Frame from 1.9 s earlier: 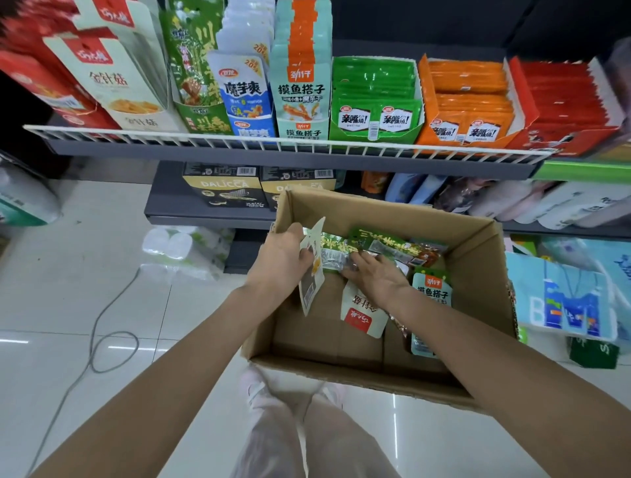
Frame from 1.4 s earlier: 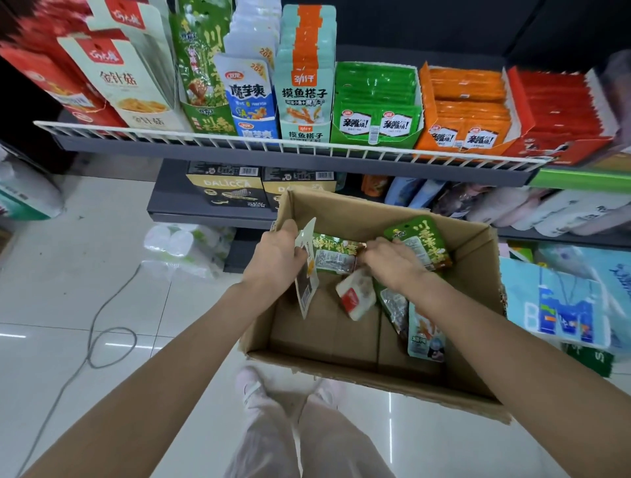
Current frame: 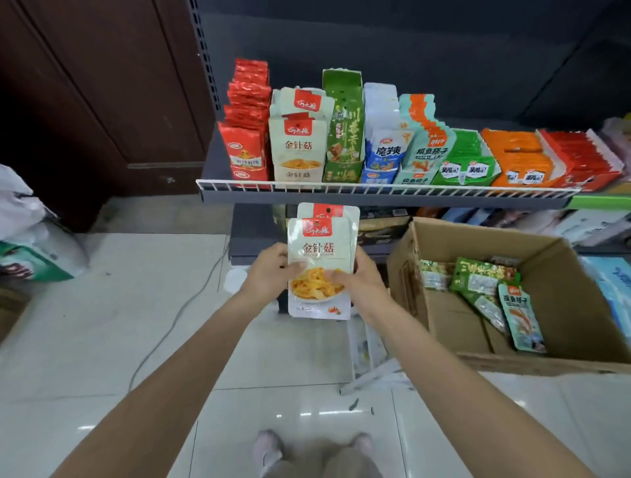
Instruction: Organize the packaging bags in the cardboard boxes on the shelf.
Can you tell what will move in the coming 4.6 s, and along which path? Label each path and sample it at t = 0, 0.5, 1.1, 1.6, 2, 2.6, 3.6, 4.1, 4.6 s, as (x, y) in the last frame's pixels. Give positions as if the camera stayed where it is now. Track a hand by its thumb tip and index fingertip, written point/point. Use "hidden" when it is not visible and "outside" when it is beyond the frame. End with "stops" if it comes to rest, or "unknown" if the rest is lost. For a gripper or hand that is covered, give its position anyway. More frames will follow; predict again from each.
pale enoki mushroom pouch: (320, 266) (305, 334) (311, 344) (301, 341) (299, 341) (288, 345) (309, 293) (329, 162) (357, 100)
pale enoki mushroom pouch: (328, 258) (305, 333) (310, 344) (300, 341) (297, 341) (287, 345) (305, 292) (324, 160) (348, 89)
pale enoki mushroom pouch: hidden hidden (360, 353) (337, 340) (328, 344) (321, 342) (311, 297) (321, 157) (338, 76)
left hand: (306, 261)/(299, 255) (297, 334)/(290, 327) (305, 344)/(303, 340) (296, 340)/(294, 334) (293, 339)/(291, 334) (282, 343)/(280, 337) (295, 285)/(292, 289) (294, 145)/(295, 153) (288, 107)/(289, 82)
right hand: (323, 274)/(329, 246) (317, 341)/(319, 334) (331, 351)/(346, 347) (322, 346)/(336, 338) (324, 358)/(325, 355) (314, 352)/(310, 345) (313, 292)/(317, 284) (333, 164)/(336, 151) (361, 97)/(359, 88)

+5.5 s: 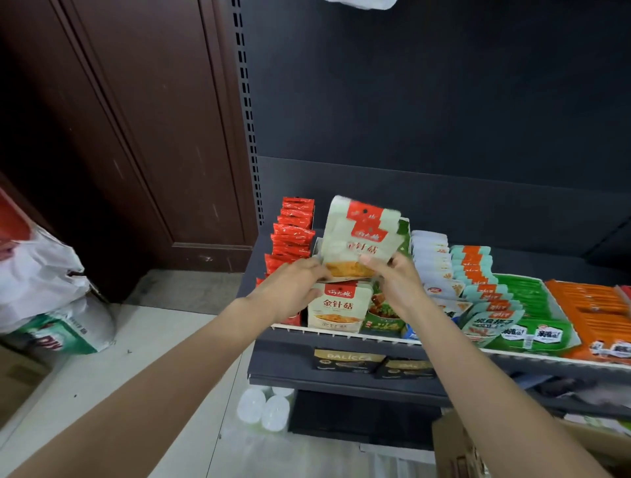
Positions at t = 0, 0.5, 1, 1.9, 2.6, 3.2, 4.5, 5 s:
pale enoki mushroom pouch: (360, 239) (347, 253) (337, 258) (359, 272) hidden hidden hidden hidden
pale enoki mushroom pouch: (357, 235) (347, 250) (337, 254) (360, 266) hidden hidden hidden hidden
pale enoki mushroom pouch: (355, 231) (347, 247) (337, 250) (362, 260) hidden hidden hidden hidden
olive green snack pouch: (499, 468) (499, 468) (499, 468) (499, 468) (490, 473) (574, 477) (405, 243) (401, 266)
olive green snack pouch: outside outside outside outside outside outside (417, 259) (405, 273)
left hand: (323, 286)/(335, 270) (320, 282)/(331, 269) (326, 282)/(333, 261) (548, 411)/(552, 403) (502, 477)/(498, 447) (593, 455)/(573, 441) (413, 218)/(405, 221) (410, 238)/(407, 237)
right hand: (360, 260)/(361, 249) (351, 275)/(353, 261) (351, 258)/(345, 256) (573, 427)/(563, 420) outside/(549, 451) (627, 429)/(603, 406) (406, 243)/(410, 230) (400, 262)/(407, 263)

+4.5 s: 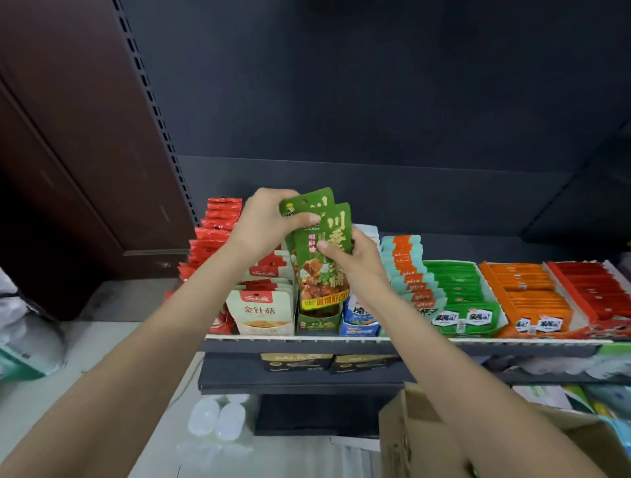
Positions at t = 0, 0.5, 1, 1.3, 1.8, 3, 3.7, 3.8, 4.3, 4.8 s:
olive green snack pouch: (312, 241) (318, 265) (317, 281) (319, 284) (342, 299) hidden hidden hidden hidden hidden
olive green snack pouch: (323, 258) (322, 272) (318, 287) (320, 289) (343, 305) hidden hidden hidden hidden hidden
olive green snack pouch: outside outside outside outside outside outside (564, 374) (521, 365) (327, 294) (307, 269)
olive green snack pouch: hidden hidden hidden hidden hidden outside (558, 355) (529, 347) (380, 272) (314, 272)
left hand: (318, 215)/(311, 218) (323, 235)/(324, 233) (316, 266)/(323, 255) (318, 256)/(328, 236) (489, 405)/(481, 393) (507, 459)/(490, 467) (559, 362)/(552, 368) (514, 331)/(508, 347) (346, 231)/(331, 250) (321, 206)/(302, 220)
right hand: (317, 240)/(322, 227) (322, 260)/(332, 260) (329, 272)/(330, 265) (342, 266)/(333, 257) (504, 395)/(494, 389) (534, 477)/outside (554, 326)/(545, 321) (532, 312)/(523, 319) (391, 229)/(398, 230) (329, 254)/(319, 235)

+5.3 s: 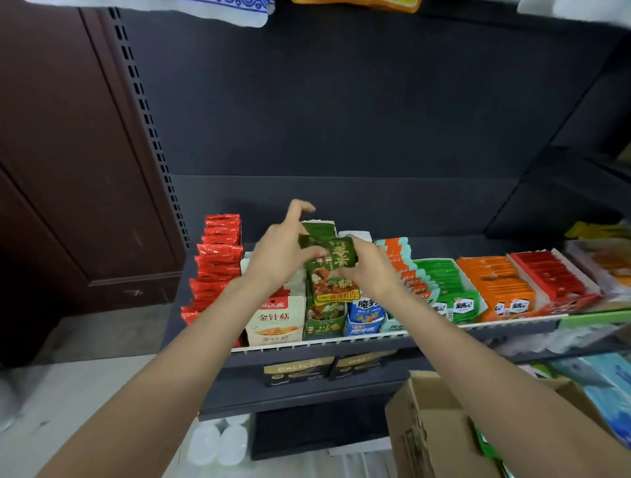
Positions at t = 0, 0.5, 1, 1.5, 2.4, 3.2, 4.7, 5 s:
olive green snack pouch: (329, 273) (327, 290) (325, 299) hidden hidden (338, 302) (338, 302) hidden
olive green snack pouch: (334, 275) (329, 294) (327, 303) stops
bright green twin snack packet: (491, 434) (491, 434) (491, 434) (491, 434) (495, 432) (467, 410) (469, 359) (480, 358)
bright green twin snack packet: (509, 411) (509, 411) (509, 411) (509, 411) (509, 411) (509, 408) (495, 313) (489, 311)
left hand: (326, 250)/(313, 216) (327, 265)/(331, 257) (323, 271)/(321, 264) (372, 285)/(368, 273) (495, 441)/(477, 432) (476, 381)/(477, 381) (512, 324)/(505, 312) (522, 295)/(493, 326)
right hand: (327, 272)/(333, 247) (335, 292)/(338, 280) (342, 284)/(337, 276) (393, 287)/(386, 279) (527, 475)/(521, 427) (530, 405)/(543, 416) (532, 291)/(495, 309) (519, 329)/(498, 308)

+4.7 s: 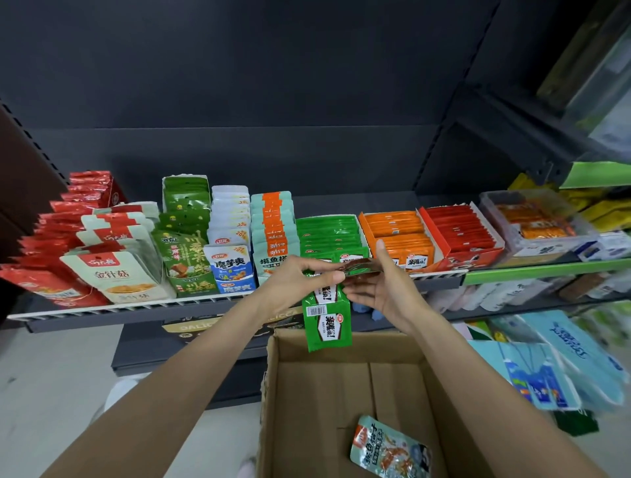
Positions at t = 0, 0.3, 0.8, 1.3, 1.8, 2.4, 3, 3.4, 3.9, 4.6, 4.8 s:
bright green twin snack packet: (326, 314) (335, 313) (323, 266) (324, 241) (344, 258) (359, 260) (342, 255) (344, 263) (348, 261) (339, 258) (339, 258)
bright green twin snack packet: (355, 267) (346, 265) (374, 271) (381, 264) (352, 252) (360, 265) (342, 259) (345, 267) (349, 264) (340, 261) (340, 261)
teal and orange snack pouch: (390, 451) (390, 451) (390, 451) (390, 451) (390, 451) (390, 451) (390, 451) (390, 451) (390, 451) (390, 452) (378, 408)
left hand: (342, 277)/(347, 265) (342, 245)/(334, 280) (319, 263)/(299, 227) (313, 244)/(307, 226) (340, 253)/(326, 257) (335, 264)/(337, 238) (313, 248)/(322, 240) (316, 262)/(327, 253) (328, 277)/(339, 249) (366, 446)/(357, 437) (359, 389)/(357, 389)
right hand: (373, 242)/(346, 262) (353, 282)/(349, 262) (384, 261)/(378, 260) (390, 257)/(385, 250) (367, 249)/(354, 243) (369, 266)/(376, 243) (357, 250)/(354, 235) (368, 267)/(356, 256) (369, 274)/(359, 248) (385, 456)/(381, 411) (377, 413)/(380, 399)

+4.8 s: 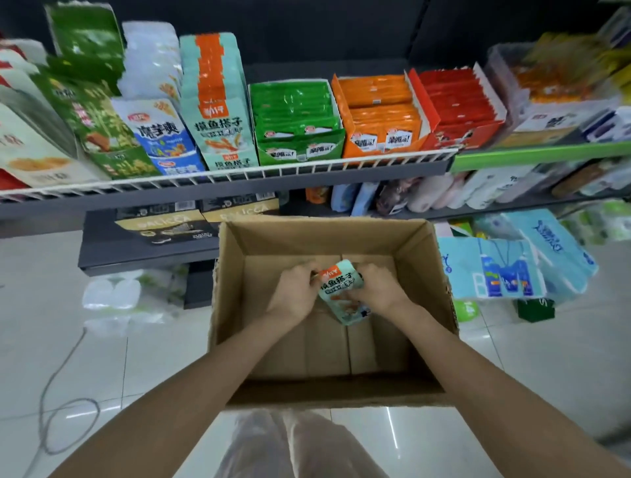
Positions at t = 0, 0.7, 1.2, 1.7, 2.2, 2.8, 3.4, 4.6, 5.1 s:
teal and orange snack pouch: (343, 292) (200, 97) (210, 115) (215, 126) stops
left hand: (323, 273)/(321, 274) (170, 73)/(179, 68) (164, 88)/(172, 88) (181, 112)/(194, 112) (291, 143)/(304, 112) (299, 152)/(295, 115) (300, 147)/(295, 79) (301, 142)/(287, 92) (273, 147)/(272, 68)
right hand: (341, 296)/(346, 284) (216, 99)/(215, 84) (233, 138)/(243, 131) (231, 132)/(236, 125) (311, 145)/(307, 96) (336, 163)/(321, 158) (330, 149)/(319, 117) (332, 174)/(329, 165) (324, 127)/(311, 56)

